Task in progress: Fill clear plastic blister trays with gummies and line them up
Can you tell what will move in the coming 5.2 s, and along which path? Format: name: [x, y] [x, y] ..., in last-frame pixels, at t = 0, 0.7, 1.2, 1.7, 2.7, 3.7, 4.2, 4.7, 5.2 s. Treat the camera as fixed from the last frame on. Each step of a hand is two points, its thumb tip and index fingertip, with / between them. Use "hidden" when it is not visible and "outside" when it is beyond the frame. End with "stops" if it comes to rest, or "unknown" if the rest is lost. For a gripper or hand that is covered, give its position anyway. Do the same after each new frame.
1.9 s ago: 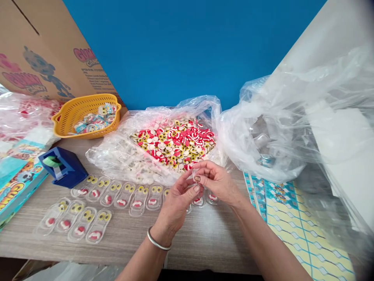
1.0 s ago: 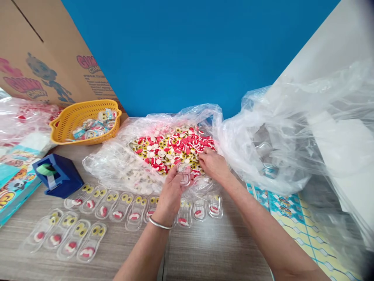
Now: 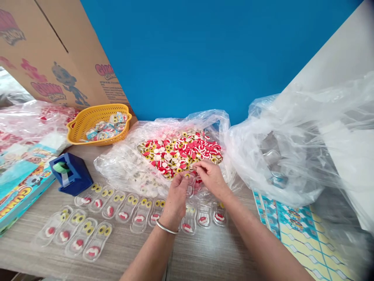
clear plastic blister tray: [189, 184] [190, 186] [189, 183] [201, 191] [227, 206] [246, 224] [244, 244] [152, 265] [110, 254]
yellow eyes gummy: [193, 170] [189, 175] [188, 176] [200, 179] [222, 194] [240, 212] [238, 226] [154, 250] [117, 241]
red and white teeth gummy: hidden hidden [195, 153] [201, 196] [223, 211] [241, 231] hidden hidden hidden
clear plastic blister lid: hidden hidden hidden hidden hidden [331, 190] [239, 233] [154, 259] [113, 250]
left hand: [192, 175]/[191, 174] [189, 177]/[189, 173] [187, 174]/[185, 171] [203, 185]/[200, 177] [228, 202]/[227, 193] [244, 214]/[243, 207] [254, 244]/[240, 220] [152, 271]/[150, 245] [118, 275]/[115, 265]
right hand: [197, 168]/[192, 169] [195, 179]/[191, 180] [196, 156]/[193, 156] [208, 196]/[203, 195] [264, 170]/[263, 167] [329, 185]/[328, 180] [245, 276]/[242, 261] [157, 262]/[158, 250] [119, 260]/[120, 259]

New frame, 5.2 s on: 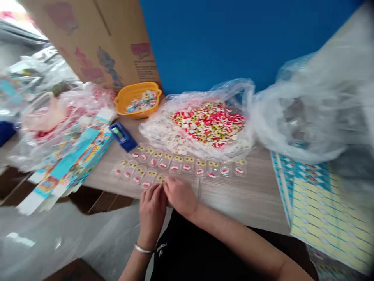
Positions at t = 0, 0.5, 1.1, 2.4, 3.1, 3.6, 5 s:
clear plastic blister tray: hidden hidden [241, 165] [210, 143] [212, 140] [212, 141] [250, 173]
yellow eyes gummy: hidden hidden hidden [215, 131] [211, 135] [211, 136] [251, 165]
red and white teeth gummy: hidden hidden hidden hidden hidden [212, 121] [244, 178]
left hand: [166, 194]/[164, 188] [195, 188]/[193, 176] [245, 161]/[241, 160] [212, 133]/[210, 138] [215, 135]/[213, 136] [218, 134]/[214, 138] [254, 167]/[251, 168]
right hand: [166, 186]/[166, 187] [286, 185]/[283, 181] [249, 180]/[244, 176] [218, 131]/[213, 130] [215, 142]/[213, 144] [213, 123]/[212, 124] [251, 178]/[247, 180]

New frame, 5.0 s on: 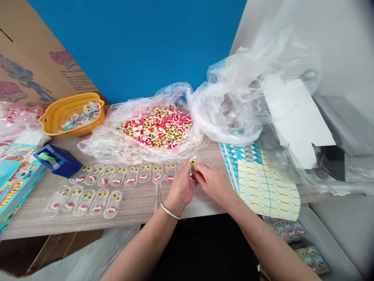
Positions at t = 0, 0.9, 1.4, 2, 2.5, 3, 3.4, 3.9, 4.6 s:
clear plastic blister tray: [193, 169] [207, 174] [213, 170] [210, 159] [214, 162] [209, 170] [174, 190] [123, 205] [132, 200]
yellow eyes gummy: [193, 162] [206, 168] [210, 164] [207, 155] [211, 157] [208, 164] [175, 184] [128, 201] [133, 194]
red and white teeth gummy: [192, 174] [209, 180] [216, 177] [212, 163] [215, 166] [193, 184] [173, 200] hidden hidden
clear plastic blister lid: hidden hidden hidden hidden [253, 120] [207, 169] [175, 189] [127, 204] hidden
left hand: [194, 163]/[195, 164] [210, 168]/[207, 167] [219, 173]/[211, 166] [213, 162]/[206, 156] [212, 157]/[211, 157] [213, 169]/[211, 164] [177, 192]/[176, 180] [129, 218]/[131, 209] [167, 191]/[167, 183]
right hand: [198, 173]/[195, 176] [211, 173]/[208, 170] [227, 169]/[222, 169] [232, 122]/[230, 121] [254, 122]/[250, 117] [211, 188]/[204, 182] [179, 189]/[178, 178] [134, 202]/[131, 197] [242, 133]/[238, 132]

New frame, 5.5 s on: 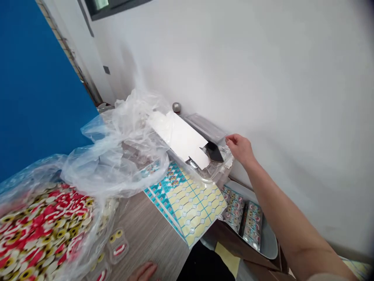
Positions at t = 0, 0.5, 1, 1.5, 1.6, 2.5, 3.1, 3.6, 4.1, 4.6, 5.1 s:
clear plastic blister tray: hidden hidden [195, 150] [129, 268] [127, 272] [119, 267] [122, 262] [123, 264] [121, 264] [121, 263] [127, 260]
clear plastic blister tray: hidden hidden hidden hidden hidden [117, 269] hidden hidden [122, 243] [122, 250] [118, 272]
right hand: [226, 143]/[223, 142] [194, 162]/[191, 164] [196, 149]/[196, 152] [135, 262]/[137, 262] [132, 269]/[134, 271] [127, 248]/[139, 245] [127, 263]/[133, 263] [127, 254]/[132, 252] [133, 230]/[140, 227] [132, 233]/[140, 233] [126, 260]/[133, 263]

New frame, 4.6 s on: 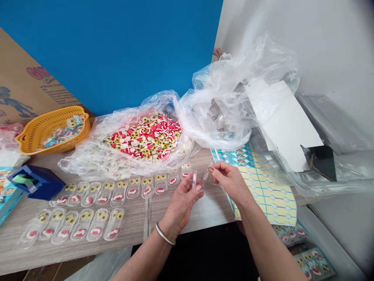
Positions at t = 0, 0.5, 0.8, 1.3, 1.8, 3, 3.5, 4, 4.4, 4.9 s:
clear plastic blister tray: [195, 181] [200, 183] [198, 185] [180, 179] [150, 170] [150, 162] [149, 165] [149, 165] [147, 164] [147, 160]
clear plastic blister tray: [207, 174] [204, 184] [205, 187] [202, 159] hidden [197, 159] stops
yellow eyes gummy: hidden hidden hidden hidden hidden [154, 153] [152, 158] [147, 159] [146, 156] [144, 154]
red and white teeth gummy: hidden hidden hidden hidden hidden hidden hidden hidden [156, 137] [155, 155]
left hand: [201, 186]/[196, 178] [201, 185]/[200, 177] [199, 182]/[199, 177] [173, 174]/[181, 170] [143, 162]/[150, 162] [147, 156]/[152, 155] [147, 157]/[153, 157] [146, 157]/[150, 158] [143, 158]/[146, 160] [152, 155]/[149, 154]
right hand: [208, 169]/[210, 174] [201, 182]/[202, 187] [202, 182]/[202, 186] [204, 157]/[205, 160] [161, 142]/[160, 144] [157, 153]/[151, 151] [154, 160]/[150, 158] [155, 153]/[151, 152] [158, 141]/[157, 140] [154, 159]/[155, 158]

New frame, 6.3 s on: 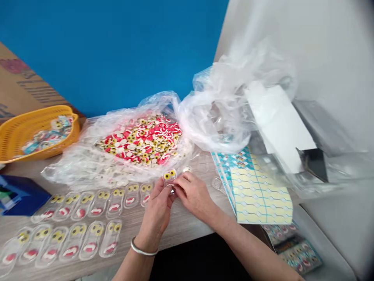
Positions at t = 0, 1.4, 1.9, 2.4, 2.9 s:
clear plastic blister tray: [170, 182] [202, 198] [201, 192] [200, 196] [200, 202]
yellow eyes gummy: [169, 175] [202, 191] [199, 183] [200, 190] [200, 194]
red and white teeth gummy: [172, 190] [204, 204] [202, 198] [201, 204] [200, 211]
clear plastic blister lid: hidden hidden [245, 136] [200, 195] [200, 202]
left hand: [175, 183]/[173, 177] [208, 198]/[204, 194] [201, 189]/[201, 189] [198, 193]/[199, 194] [203, 201]/[204, 196]
right hand: [176, 186]/[171, 185] [226, 136]/[222, 135] [244, 141]/[240, 139] [200, 219]/[192, 216] [204, 198]/[200, 187]

